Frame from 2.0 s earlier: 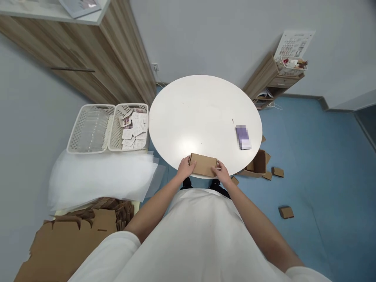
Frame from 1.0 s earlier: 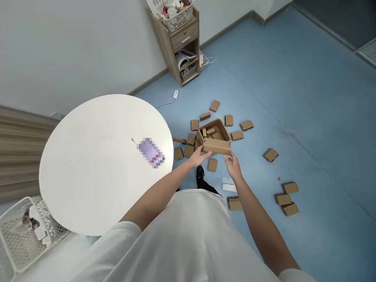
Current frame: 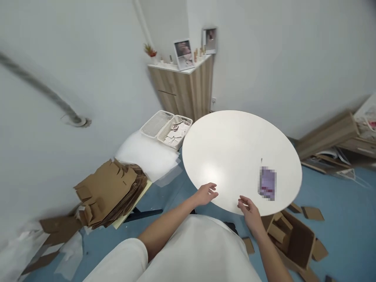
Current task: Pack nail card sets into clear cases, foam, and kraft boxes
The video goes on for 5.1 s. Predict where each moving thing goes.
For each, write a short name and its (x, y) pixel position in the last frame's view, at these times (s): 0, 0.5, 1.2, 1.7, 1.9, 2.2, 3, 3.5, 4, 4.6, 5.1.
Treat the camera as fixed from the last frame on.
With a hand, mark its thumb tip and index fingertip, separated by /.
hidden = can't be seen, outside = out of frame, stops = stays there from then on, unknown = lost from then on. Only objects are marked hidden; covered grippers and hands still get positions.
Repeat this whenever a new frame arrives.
card of pink press-on nails: hidden hidden hidden (177, 135) (177, 136) (170, 133) (187, 161) (224, 170) (236, 175) (236, 177) (234, 172)
left hand: (219, 193)/(218, 186) (170, 174)/(172, 170) (169, 139)/(170, 140) unknown
right hand: (240, 202)/(240, 197) (188, 177)/(189, 174) (179, 137)/(179, 136) (178, 138)/(179, 133) (179, 137)/(181, 132) (173, 134)/(176, 132) (189, 163)/(190, 164) (235, 178)/(234, 174) (241, 182)/(242, 182) (245, 175)/(245, 170) (242, 179)/(243, 175)

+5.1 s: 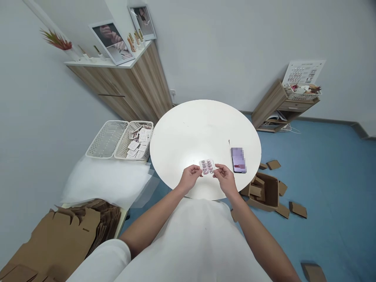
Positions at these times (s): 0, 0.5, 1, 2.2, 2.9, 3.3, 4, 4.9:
card of pink press-on nails: (207, 167) (201, 170) (186, 168) (159, 160) (159, 151) stops
left hand: (203, 171)/(201, 170) (194, 172)/(196, 172) (179, 164)/(180, 162) (156, 168)/(156, 159) (155, 165)/(157, 155) (157, 165)/(159, 155) (158, 166)/(157, 157) (146, 197)/(149, 189)
right hand: (215, 170)/(215, 166) (209, 171)/(210, 166) (193, 171)/(196, 165) (162, 165)/(166, 157) (158, 163)/(160, 157) (161, 161)/(163, 156) (164, 167)/(165, 156) (166, 191)/(164, 185)

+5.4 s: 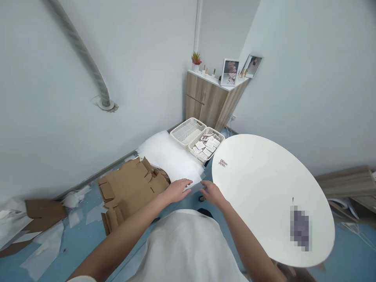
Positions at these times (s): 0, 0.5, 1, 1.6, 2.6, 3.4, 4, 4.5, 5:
clear hinged plastic case: hidden hidden hidden hidden (227, 186) (286, 209) (277, 211) (278, 208) (279, 208)
left hand: (190, 191)/(193, 185) (185, 176)/(188, 166) (180, 146)/(179, 143) (184, 145)/(179, 139) (222, 187)/(221, 183) (287, 216)/(282, 209) (276, 206)/(270, 202) (273, 220)/(275, 194) (277, 218)/(277, 196)
right hand: (202, 191)/(200, 184) (198, 175)/(197, 170) (186, 143)/(185, 141) (187, 143)/(186, 144) (233, 193)/(231, 187) (284, 221)/(286, 212) (287, 217)/(282, 210) (286, 216)/(282, 206) (288, 216)/(283, 206)

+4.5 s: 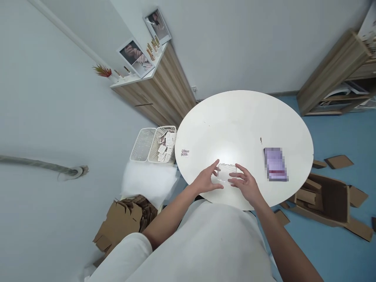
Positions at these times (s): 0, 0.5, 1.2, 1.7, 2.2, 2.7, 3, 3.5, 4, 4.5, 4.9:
clear hinged plastic case: (227, 173) (226, 173) (229, 174) (232, 172) (233, 173) (227, 166) (227, 171) (226, 172) (226, 169) (227, 163) (226, 162)
left hand: (224, 190)/(220, 161) (224, 187)/(222, 163) (225, 188)/(222, 162) (228, 185)/(224, 162) (226, 180)/(224, 168) (222, 180)/(219, 172) (222, 182)/(220, 175) (222, 185)/(219, 177) (221, 184)/(218, 177) (223, 178)/(222, 171) (216, 182)/(214, 176)
right hand: (233, 178)/(236, 165) (233, 178)/(235, 166) (233, 188)/(234, 170) (235, 185)/(238, 169) (243, 173)/(241, 165) (241, 169)/(237, 164) (233, 180)/(234, 173) (230, 184)/(235, 176) (231, 185)/(232, 177) (231, 180)/(230, 171) (233, 180)/(239, 172)

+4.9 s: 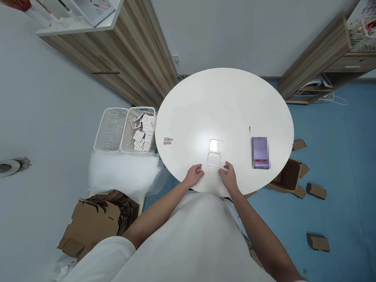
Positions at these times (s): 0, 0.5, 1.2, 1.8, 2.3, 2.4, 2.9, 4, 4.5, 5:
card of pink press-on nails: (168, 141) (168, 141) (168, 142) (173, 148) (209, 165) (212, 163) (214, 160) (214, 160) (204, 173) (181, 195)
clear hinged plastic case: (215, 153) (215, 153) (215, 153) (215, 153) (215, 153) (215, 153) (215, 153) (215, 153) (205, 165) (183, 185)
left hand: (203, 173)/(201, 166) (164, 154)/(164, 146) (166, 148)/(168, 138) (171, 155)/(173, 143) (204, 171)/(207, 158) (206, 170)/(209, 157) (208, 166)/(212, 154) (208, 165)/(208, 157) (201, 168)/(198, 167) (175, 190)/(178, 185)
right hand: (221, 171)/(227, 162) (185, 160)/(185, 149) (174, 147)/(175, 137) (181, 156)/(182, 144) (214, 172)/(215, 159) (216, 171)/(217, 158) (218, 167)/(219, 155) (218, 167)/(222, 154) (211, 178)/(213, 165) (191, 197)/(196, 183)

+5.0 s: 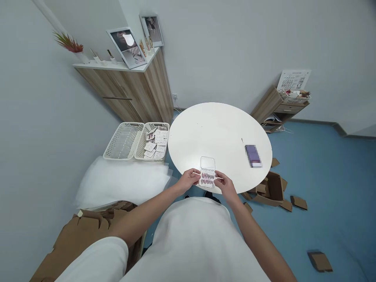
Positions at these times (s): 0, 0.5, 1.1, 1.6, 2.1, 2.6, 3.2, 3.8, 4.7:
card of pink press-on nails: (207, 179) (206, 188) (204, 185) (208, 174) (211, 167) (192, 158) (172, 142) (172, 141) (173, 144)
clear hinged plastic case: (207, 172) (209, 179) (205, 184) (207, 173) (211, 167) (192, 159) (173, 143) (172, 141) (173, 144)
left hand: (202, 176)/(201, 175) (200, 183)/(199, 181) (197, 181)/(197, 180) (202, 177)/(203, 173) (208, 174)/(205, 172) (192, 166)/(187, 161) (176, 151)/(171, 146) (176, 152)/(171, 145) (179, 186)/(174, 182)
right hand: (216, 180)/(215, 172) (216, 178)/(214, 173) (215, 184)/(214, 176) (215, 177)/(216, 168) (216, 171)/(216, 164) (198, 165)/(199, 156) (177, 150)/(182, 144) (177, 150)/(181, 144) (191, 170)/(191, 164)

